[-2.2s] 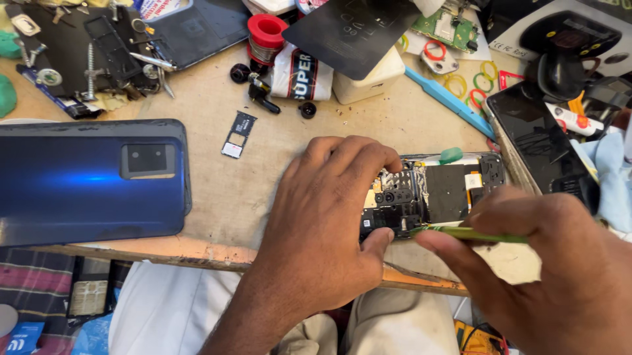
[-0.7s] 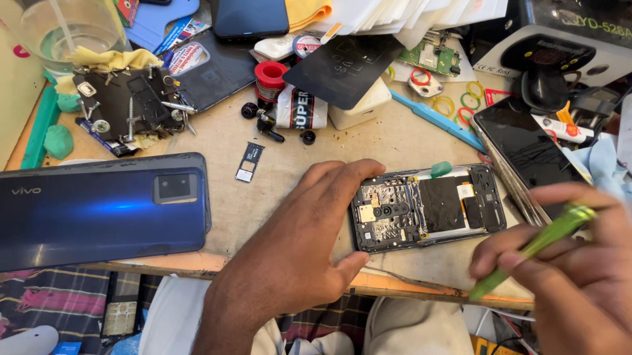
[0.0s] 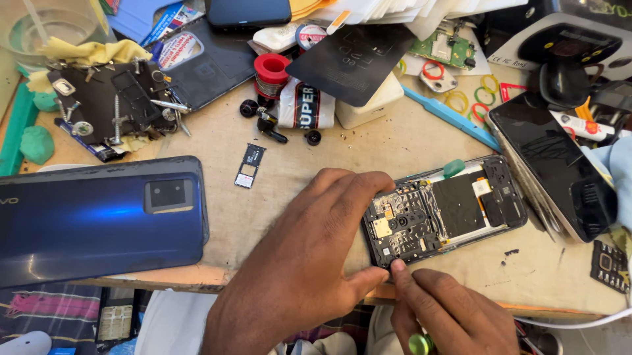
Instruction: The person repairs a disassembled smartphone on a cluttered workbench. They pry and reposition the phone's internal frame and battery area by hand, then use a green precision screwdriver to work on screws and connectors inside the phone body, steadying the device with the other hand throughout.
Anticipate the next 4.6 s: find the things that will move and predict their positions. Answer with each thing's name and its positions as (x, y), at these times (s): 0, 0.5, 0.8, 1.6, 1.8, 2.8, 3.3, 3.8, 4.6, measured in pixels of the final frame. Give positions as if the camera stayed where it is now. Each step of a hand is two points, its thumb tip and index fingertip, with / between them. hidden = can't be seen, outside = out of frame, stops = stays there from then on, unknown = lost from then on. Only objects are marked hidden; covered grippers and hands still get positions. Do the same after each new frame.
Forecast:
green precision screwdriver: (420, 344) (396, 352) (449, 281) (471, 261) (463, 262) (445, 256) (416, 260) (428, 236) (457, 167)
left hand: (378, 281)/(384, 183) (375, 285)/(383, 193) (376, 275)/(386, 183) (401, 289)/(411, 197) (403, 288)/(416, 202) (402, 294)/(401, 215) (392, 293)/(402, 218) (376, 264)/(382, 205) (367, 259)/(355, 257)
right hand: (408, 293)/(397, 264) (402, 314)/(393, 275) (400, 276)/(401, 270) (434, 287)/(463, 306) (433, 292)/(457, 299) (425, 282)/(462, 301) (424, 300)/(443, 305) (403, 271)/(443, 289) (467, 171)/(496, 138)

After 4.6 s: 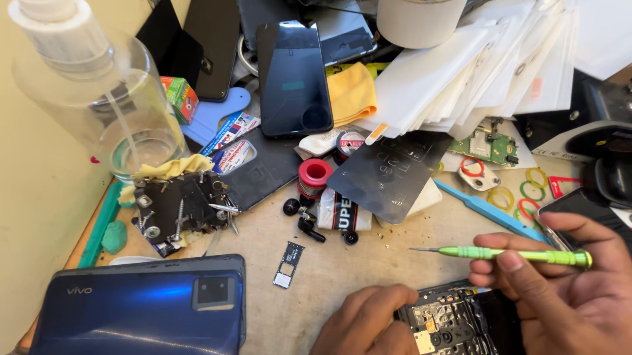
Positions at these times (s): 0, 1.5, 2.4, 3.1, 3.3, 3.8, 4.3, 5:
green precision screwdriver: (509, 254) (521, 287) (530, 292) (582, 319) outside outside outside outside
opened smartphone with exposed internals: (466, 325) (466, 325) (466, 325) (466, 325) (492, 329) stops
left hand: (410, 352)/(396, 349) (400, 287)/(396, 273) (403, 293)/(401, 283) (413, 331)/(412, 282) outside/(432, 289) outside/(433, 284) outside/(435, 289) outside/(437, 289)
right hand: (521, 260)/(552, 226) (534, 292)/(562, 265) (537, 294)/(568, 263) (579, 326)/(618, 285) outside/(617, 312) outside/(588, 339) outside/(578, 349) outside

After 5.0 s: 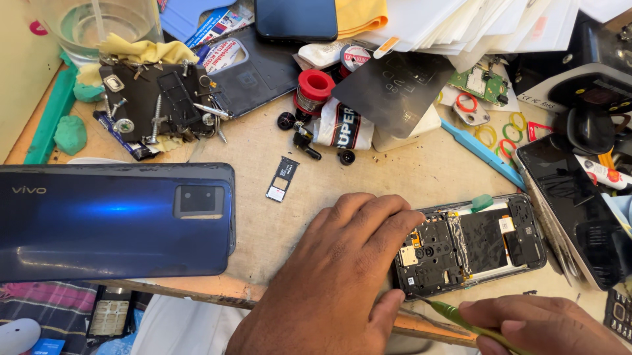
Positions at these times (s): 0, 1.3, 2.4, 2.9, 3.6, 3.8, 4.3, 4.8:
green precision screwdriver: (474, 326) (462, 299) (447, 281) (429, 279) (442, 279) (451, 279) (480, 163) (459, 153)
opened smartphone with exposed internals: (469, 246) (467, 242) (466, 234) (464, 231) (463, 231) (463, 230) (457, 233) (453, 240)
left hand: (394, 305)/(413, 217) (393, 308)/(391, 292) (383, 303)/(387, 283) (380, 299)/(383, 279) (377, 291)/(387, 276) (381, 292)/(389, 275) (372, 292)/(384, 273) (380, 296)/(385, 278)
right hand: (507, 323)/(482, 313) (448, 304)/(473, 286) (435, 284)/(461, 274) (432, 281)/(439, 271) (425, 288)/(455, 270) (414, 274)/(459, 271) (479, 167)/(511, 153) (459, 153)/(490, 141)

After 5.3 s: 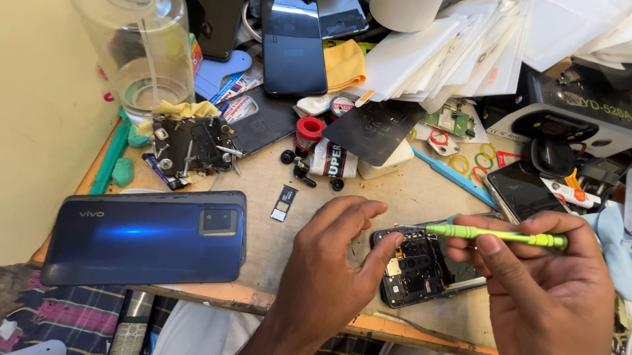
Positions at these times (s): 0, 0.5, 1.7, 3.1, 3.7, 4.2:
green precision screwdriver: (487, 234) (481, 245) (488, 254) (537, 317) (550, 317) (541, 328)
left hand: (394, 240)/(382, 207) (385, 246)/(385, 232) (385, 254)/(385, 241) (409, 324)/(420, 299) (411, 324)/(422, 300) (414, 321)/(425, 298)
right hand: (493, 240)/(524, 222) (483, 249)/(518, 235) (478, 259)/(521, 240) (522, 310)/(569, 295) (535, 314)/(574, 293) (539, 323)/(588, 311)

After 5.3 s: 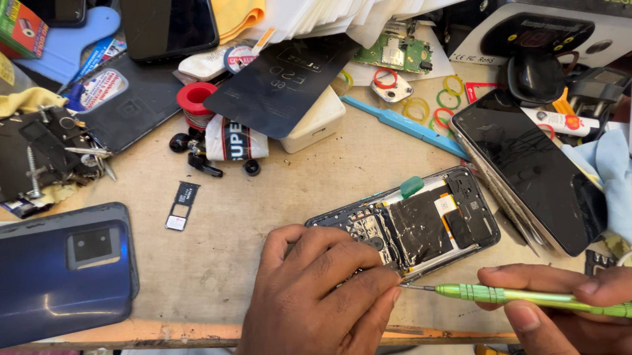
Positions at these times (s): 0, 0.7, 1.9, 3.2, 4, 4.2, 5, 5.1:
green precision screwdriver: (523, 298) (442, 301) (469, 307) (538, 276) (532, 288) (516, 295) (488, 301) (487, 300)
left hand: (395, 299)/(390, 283) (364, 298)/(372, 295) (361, 300)/(371, 292) (394, 307)/(400, 283) (398, 311)/(403, 289) stops
right hand: (529, 298)/(549, 284) (493, 279)/(484, 269) (505, 276)/(492, 262) (534, 270)/(575, 235) (507, 279)/(567, 264) (497, 282)/(558, 276) (488, 309)/(486, 282) (487, 307)/(490, 293)

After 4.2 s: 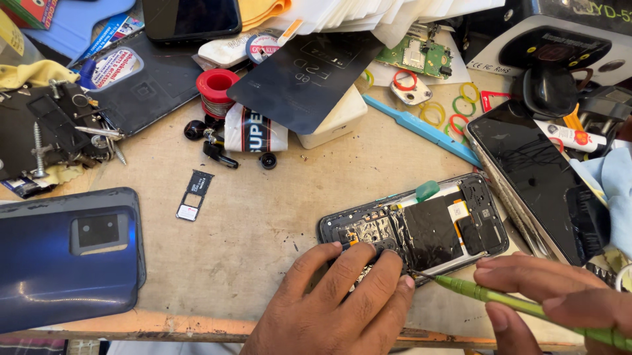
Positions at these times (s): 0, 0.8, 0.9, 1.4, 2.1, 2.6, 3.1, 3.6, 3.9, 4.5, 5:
green precision screwdriver: (513, 303) (480, 307) (480, 306) (504, 295) (495, 265) (474, 275) (483, 265) (468, 278) (483, 267) (420, 152) (410, 150)
left hand: (398, 310)/(403, 292) (401, 310)/(406, 292) (402, 310)/(406, 291) (401, 314)/(403, 301) (391, 306)/(404, 279) (394, 306)/(401, 281) (401, 322)/(401, 278) (399, 296)/(404, 274) (397, 295)/(403, 270) (405, 283)/(414, 266) (405, 287)/(416, 269)
right hand: (494, 289)/(556, 286) (479, 314)/(479, 288) (480, 313)/(484, 300) (463, 293)/(491, 304) (459, 261)/(525, 246) (459, 277)/(505, 265) (456, 273)/(501, 256) (447, 274)/(457, 263) (455, 261)/(490, 248) (421, 165)/(448, 148) (407, 157)/(434, 141)

